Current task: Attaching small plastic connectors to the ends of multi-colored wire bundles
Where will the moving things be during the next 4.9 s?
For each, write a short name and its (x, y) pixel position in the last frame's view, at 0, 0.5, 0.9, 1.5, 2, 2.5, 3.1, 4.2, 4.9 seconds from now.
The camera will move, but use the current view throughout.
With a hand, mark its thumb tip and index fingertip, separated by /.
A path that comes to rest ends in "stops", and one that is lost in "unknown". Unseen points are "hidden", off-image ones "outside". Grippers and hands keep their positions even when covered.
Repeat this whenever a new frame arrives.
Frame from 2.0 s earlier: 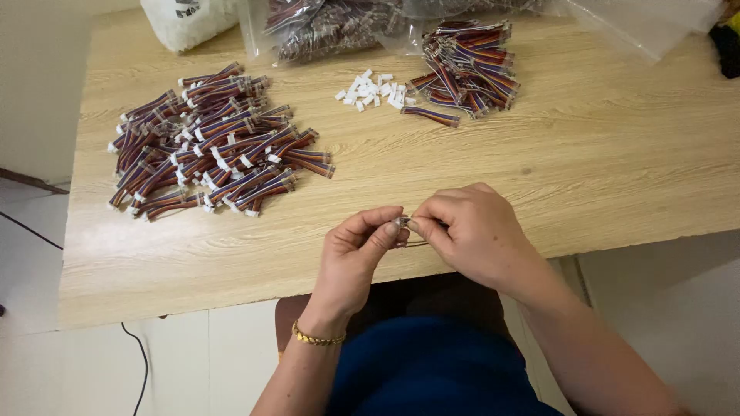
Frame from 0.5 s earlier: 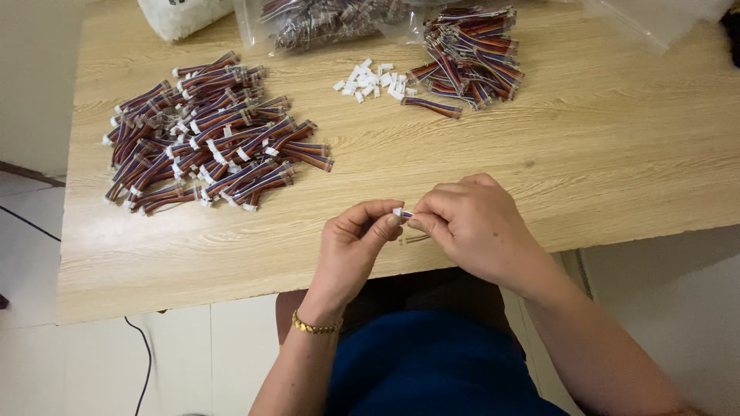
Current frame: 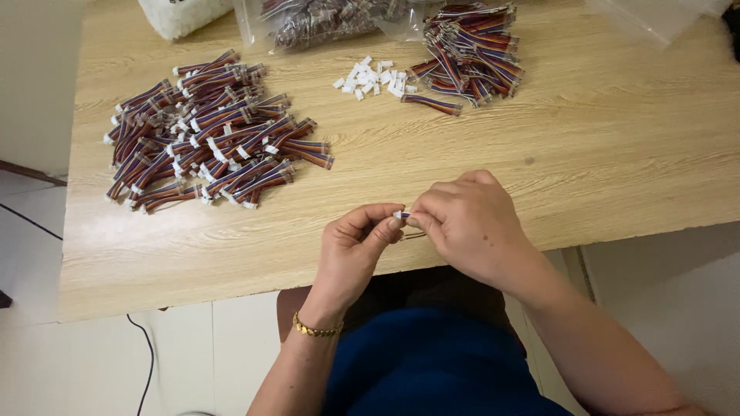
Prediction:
multi-colored wire bundle: (419, 221) (416, 221) (415, 187) (418, 181) (425, 177) (421, 178) (426, 182) (420, 200) (417, 199)
small white plastic connector: (398, 215) (397, 215) (375, 184) (373, 172) (382, 166) (393, 167) (400, 172) (396, 194) (386, 198)
left hand: (399, 220)/(400, 208) (399, 220)/(401, 209) (358, 177)/(365, 166) (373, 190)/(380, 186) (381, 193)/(385, 192) (392, 193)/(396, 190) (389, 200)/(397, 196) (385, 190)/(396, 181) (382, 200)/(390, 182)
right hand: (412, 214)/(427, 221) (408, 216)/(423, 223) (435, 195)/(432, 199) (436, 189)/(434, 195) (446, 184)/(439, 189) (403, 195)/(402, 194) (409, 198)/(409, 198) (407, 216)/(417, 222) (406, 228)/(412, 232)

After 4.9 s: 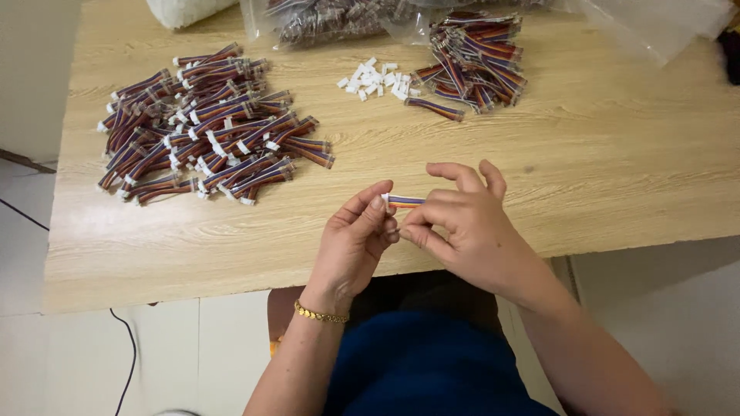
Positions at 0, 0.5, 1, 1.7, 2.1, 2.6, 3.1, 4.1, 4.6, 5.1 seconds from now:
right hand: (406, 232)/(411, 236) (410, 218)/(417, 223) (410, 217)/(418, 224) (409, 209)/(420, 224) (407, 214)/(420, 225) (406, 215)/(419, 224) (404, 214)/(418, 226) (402, 209)/(406, 215) stops

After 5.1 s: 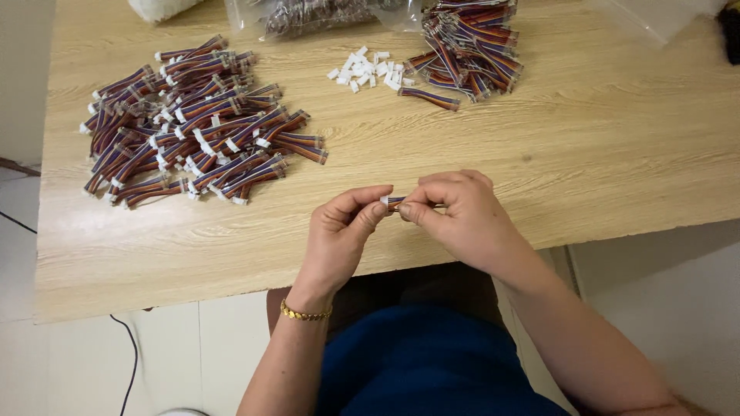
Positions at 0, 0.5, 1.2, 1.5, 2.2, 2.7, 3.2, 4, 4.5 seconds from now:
multi-colored wire bundle: (409, 202) (400, 198) (345, 135) (218, 105) (211, 106) stops
small white plastic connector: (385, 201) (380, 197) (303, 144) (182, 114) stops
multi-colored wire bundle: (429, 96) (429, 96) (429, 96) (431, 98) (432, 121) (441, 163) (439, 189) (449, 180) (441, 202)
left hand: (386, 204)/(388, 185) (379, 200)/(383, 185) (309, 146)/(305, 129) (220, 122)/(217, 115) (394, 146)/(392, 119) (429, 177)/(438, 171) (431, 192)/(441, 198) (412, 199)/(416, 208) (417, 199)/(413, 201)
right hand: (404, 206)/(408, 214) (397, 203)/(403, 211) (426, 167)/(423, 164) (457, 114)/(455, 106) (440, 135)/(447, 125) (465, 153)/(464, 133) (456, 174)/(456, 157) (481, 169)/(478, 136) (434, 194)/(439, 199)

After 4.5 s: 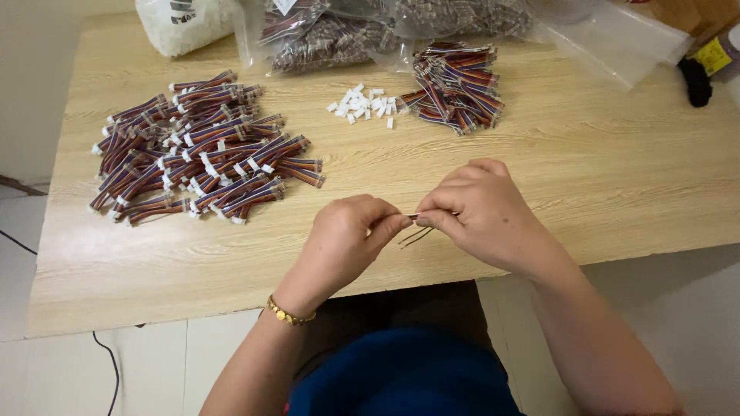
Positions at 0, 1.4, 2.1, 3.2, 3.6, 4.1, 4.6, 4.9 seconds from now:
multi-colored wire bundle: (425, 221) (441, 186) (443, 177) (411, 227) (403, 232) (404, 231) stops
small white plastic connector: (390, 122) (391, 117) (398, 150) (375, 222) stops
left hand: (403, 217)/(400, 219) (394, 131)/(383, 128) (403, 160)/(398, 147) (369, 224)/(378, 205) (367, 228)/(376, 208) (368, 228)/(377, 209) stops
right hand: (419, 214)/(424, 219) (437, 185)/(434, 193) (435, 178)/(433, 186) (408, 226)/(407, 235) (400, 232)/(401, 242) (398, 231)/(400, 243) (398, 231)/(406, 238) (402, 228)/(405, 237)

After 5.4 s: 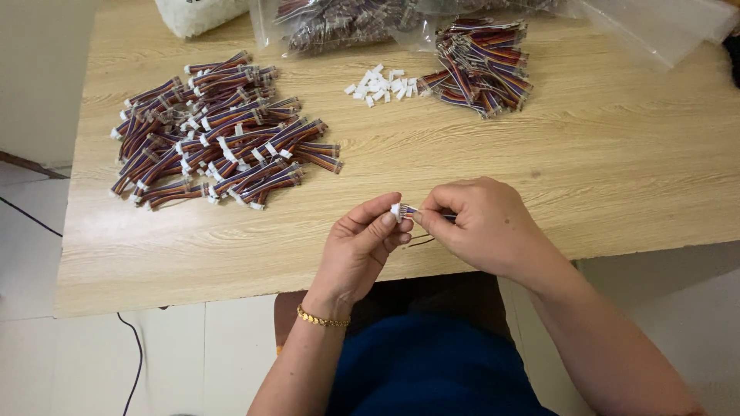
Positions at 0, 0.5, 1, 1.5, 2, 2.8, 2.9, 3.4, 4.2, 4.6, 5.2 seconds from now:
multi-colored wire bundle: (432, 216) (432, 216) (432, 215) (433, 215) (430, 215) (428, 215) (428, 215) (430, 216) (418, 217) (421, 216) (423, 208)
right hand: (423, 213)/(431, 223) (418, 219)/(431, 226) (420, 216)/(432, 226) (422, 217)/(435, 223) (424, 214)/(436, 224) (416, 212)/(421, 221) (417, 215)/(425, 224) (422, 214)/(428, 222) (410, 216)/(419, 221) (414, 212)/(419, 218) (420, 201)/(424, 204)

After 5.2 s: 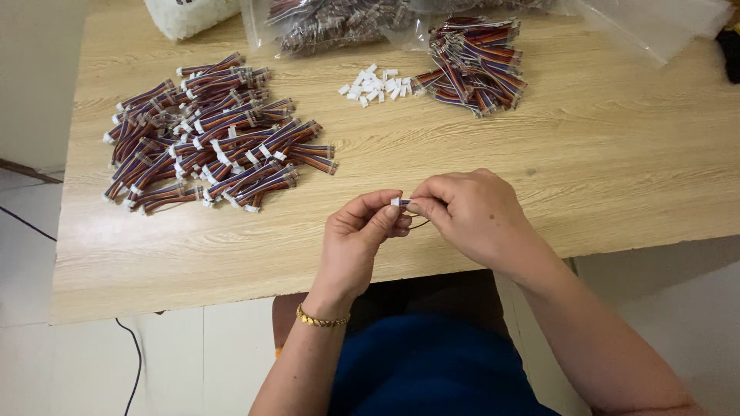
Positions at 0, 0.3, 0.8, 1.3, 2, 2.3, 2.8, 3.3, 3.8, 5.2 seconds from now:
multi-colored wire bundle: (420, 208) (419, 209) (420, 210) (420, 212) (413, 191) (421, 167) (422, 173) (426, 178) (426, 182) (440, 201)
small white plastic connector: (395, 202) (397, 203) (397, 204) (399, 207) (393, 186) (381, 151) (376, 151) (383, 157) (382, 165) (408, 189)
left hand: (393, 208)/(397, 194) (396, 208)/(398, 194) (393, 211)/(397, 195) (398, 214)/(400, 199) (394, 191)/(395, 181) (348, 158)/(364, 148) (409, 180)/(415, 177) (390, 172)/(397, 176) (387, 179)/(391, 180) (396, 187)/(396, 174)
right hand: (416, 201)/(421, 204) (416, 205)/(425, 211) (416, 203)/(425, 210) (417, 207)/(426, 213) (411, 189)/(415, 196) (437, 175)/(433, 184) (429, 186)/(429, 196) (439, 193)/(439, 203) (444, 196)/(440, 206) (422, 202)/(426, 212)

